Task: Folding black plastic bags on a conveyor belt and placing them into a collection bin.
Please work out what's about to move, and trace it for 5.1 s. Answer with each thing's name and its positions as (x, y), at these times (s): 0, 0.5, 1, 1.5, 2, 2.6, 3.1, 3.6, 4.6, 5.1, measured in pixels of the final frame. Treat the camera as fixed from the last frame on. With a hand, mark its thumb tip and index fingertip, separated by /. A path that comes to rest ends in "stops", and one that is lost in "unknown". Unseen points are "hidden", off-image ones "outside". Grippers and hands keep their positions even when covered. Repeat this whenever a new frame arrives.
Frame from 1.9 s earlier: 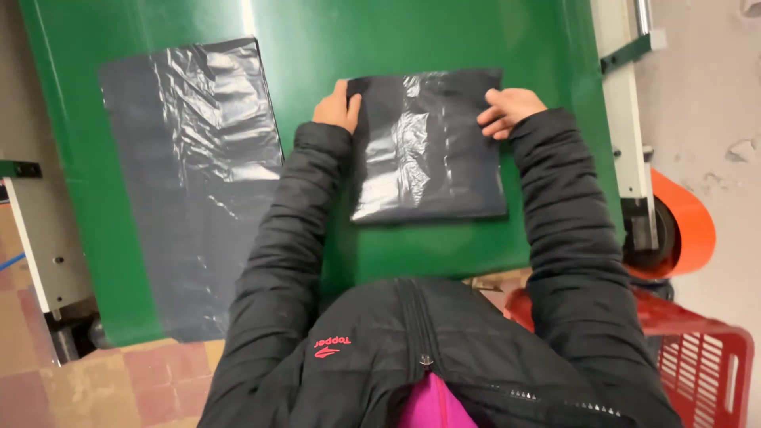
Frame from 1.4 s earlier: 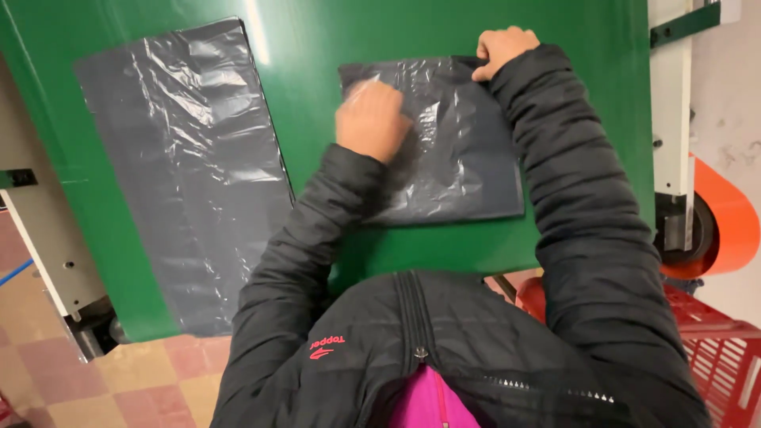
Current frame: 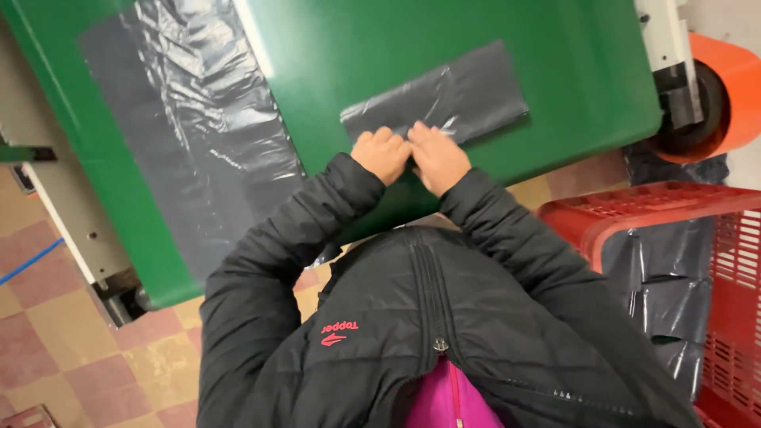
black plastic bag: (438, 101) (459, 99) (404, 128) stops
black plastic bag: (196, 131) (196, 131) (196, 131) (212, 169) (212, 164) (244, 132) (221, 154) (210, 166) (254, 156) (347, 131)
left hand: (400, 151)/(397, 148) (430, 91)/(418, 95) (352, 197)/(326, 163) (218, 274)/(206, 261) (138, 225)/(140, 217) (135, 85)/(131, 86) (121, 141)/(176, 126) (160, 218)/(115, 199) (198, 155)/(186, 159) (293, 130)/(279, 126)
right hand: (419, 159)/(410, 143) (474, 129)/(473, 116) (377, 175)/(369, 157) (293, 261)/(266, 257) (290, 194)/(287, 184) (223, 65)/(212, 36) (211, 124)/(201, 121) (249, 181)/(239, 182) (257, 178)/(249, 167) (362, 134)/(387, 117)

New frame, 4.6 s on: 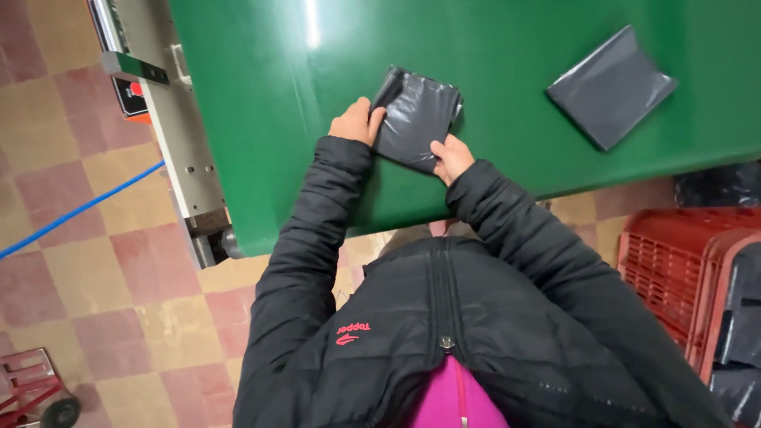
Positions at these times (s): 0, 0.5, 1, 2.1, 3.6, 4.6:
black plastic bag: (611, 88) (611, 88) (621, 68) (721, 201) hidden hidden
black plastic bag: (416, 119) (562, 100) (621, 60) (750, 198) hidden hidden
black plastic bag: hidden hidden hidden hidden (586, 33) outside
left hand: (383, 109)/(365, 112) (530, 90)/(512, 84) (612, 41)/(591, 19) (633, 159)/(612, 173) (566, 154)/(574, 140) outside
right hand: (431, 142)/(419, 129) (582, 104)/(607, 89) (643, 72)/(689, 48) (741, 216)/outside (696, 124)/(719, 96) outside

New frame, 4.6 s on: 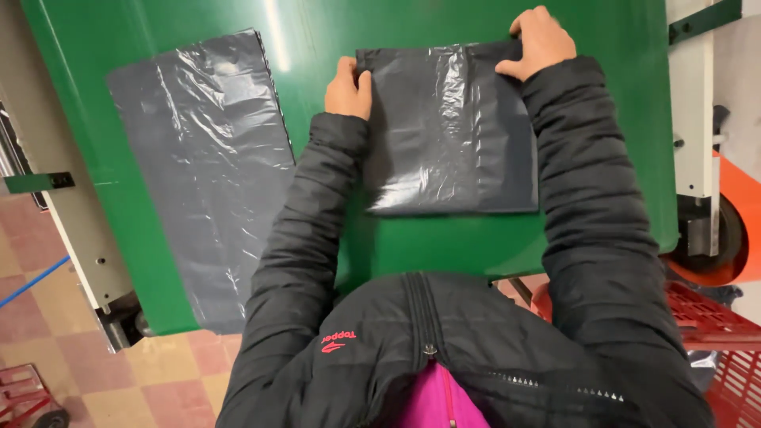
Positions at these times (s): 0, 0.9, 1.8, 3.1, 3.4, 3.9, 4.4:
black plastic bag: (449, 131) (453, 194) (498, 209) (468, 233) stops
black plastic bag: (204, 178) (204, 178) (204, 178) (285, 261) (299, 251) (327, 193) (311, 190)
left hand: (368, 69)/(356, 63) (385, 201)/(370, 176) (464, 188)/(458, 197) (263, 368)/(260, 352) (236, 346)/(235, 335) (226, 162)/(224, 161) (282, 201)/(273, 194)
right hand: (500, 63)/(519, 26) (508, 213)/(506, 209) (512, 232)/(506, 216) (348, 349)/(319, 345) (379, 313)/(373, 304) (342, 136)/(347, 128) (329, 138)/(327, 127)

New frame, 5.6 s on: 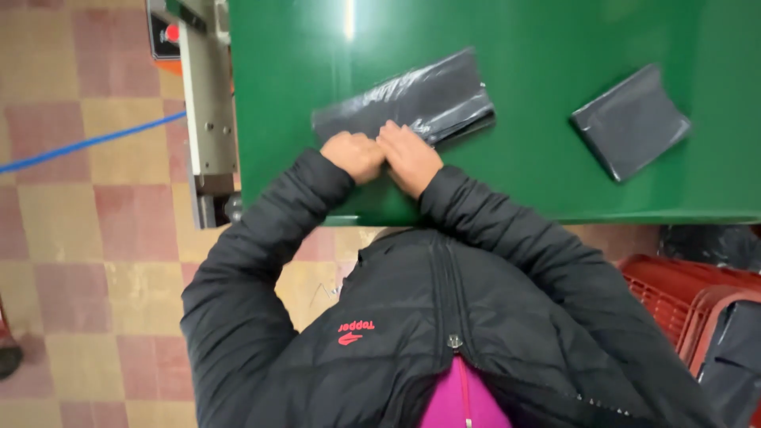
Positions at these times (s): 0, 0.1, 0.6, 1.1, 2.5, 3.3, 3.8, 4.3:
black plastic bag: (630, 122) (630, 122) (630, 122) (630, 122) outside hidden hidden hidden
black plastic bag: (407, 107) (422, 108) (432, 115) (512, 128) outside hidden hidden hidden
black plastic bag: hidden hidden hidden hidden hidden hidden (609, 31) (652, 113)
left hand: (374, 162)/(371, 160) (402, 172)/(402, 165) (400, 100)/(383, 106) (495, 122)/(496, 111) (691, 193)/(716, 174) (632, 217)/(642, 205) (594, 233)/(605, 206) (570, 234)/(594, 197)
right hand: (391, 162)/(379, 139) (401, 176)/(389, 164) (445, 149)/(440, 136) (533, 142)/(544, 130) outside (673, 295)/(698, 280) (672, 287)/(696, 282) outside

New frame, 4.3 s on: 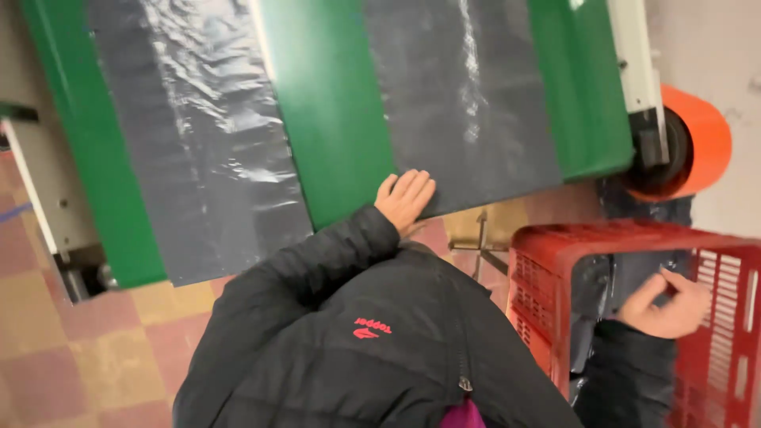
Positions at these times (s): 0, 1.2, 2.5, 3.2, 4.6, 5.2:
black plastic bag: (464, 95) (424, 76) (434, 110) (483, 122) (408, 150) (408, 150)
black plastic bag: (202, 131) (202, 131) (202, 131) (202, 131) (266, 128) (268, 124)
left hand: (423, 223)/(432, 182) (370, 34)/(365, 38) (346, 86)/(362, 82) (452, 143)/(449, 147) (275, 240)/(245, 202) (189, 230)/(197, 214)
right hand: (659, 281)/(659, 281) (480, 20)/(484, 14) (467, 138)/(463, 129) (440, 175)/(427, 166) (318, 222)/(292, 212) (304, 210)/(296, 201)

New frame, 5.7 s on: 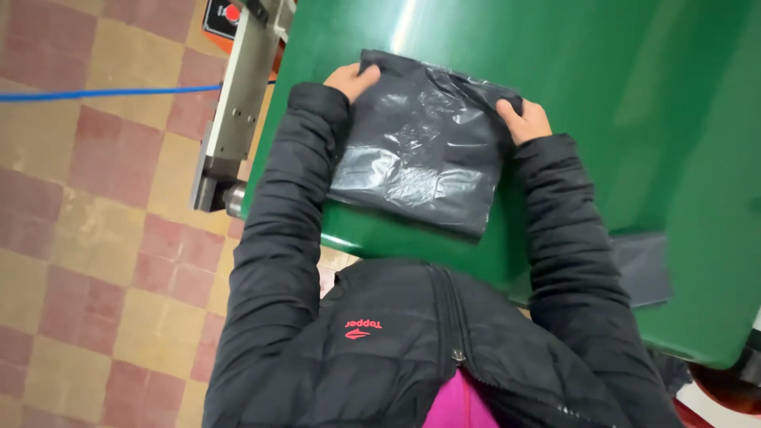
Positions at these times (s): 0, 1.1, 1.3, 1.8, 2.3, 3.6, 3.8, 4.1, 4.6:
black plastic bag: (639, 269) (639, 269) (639, 269) (639, 269) (639, 269) (660, 241) (659, 253) outside outside
black plastic bag: (422, 143) (414, 161) (418, 170) (445, 191) (459, 188) (646, 228) (609, 221) (696, 353) outside
left hand: (370, 56)/(371, 64) (315, 97)/(360, 109) (329, 131)/(345, 123) (390, 231)/(389, 225) (430, 168)/(415, 161) (630, 208)/(626, 184) (603, 207)/(609, 193) (722, 373)/outside (660, 351)/(648, 341)
right hand: (500, 107)/(499, 102) (463, 185)/(465, 182) (458, 208)/(455, 206) (424, 241)/(414, 214) (460, 223)/(467, 202) (646, 239)/(702, 246) (636, 241)/(722, 236) (703, 371)/(746, 363) outside

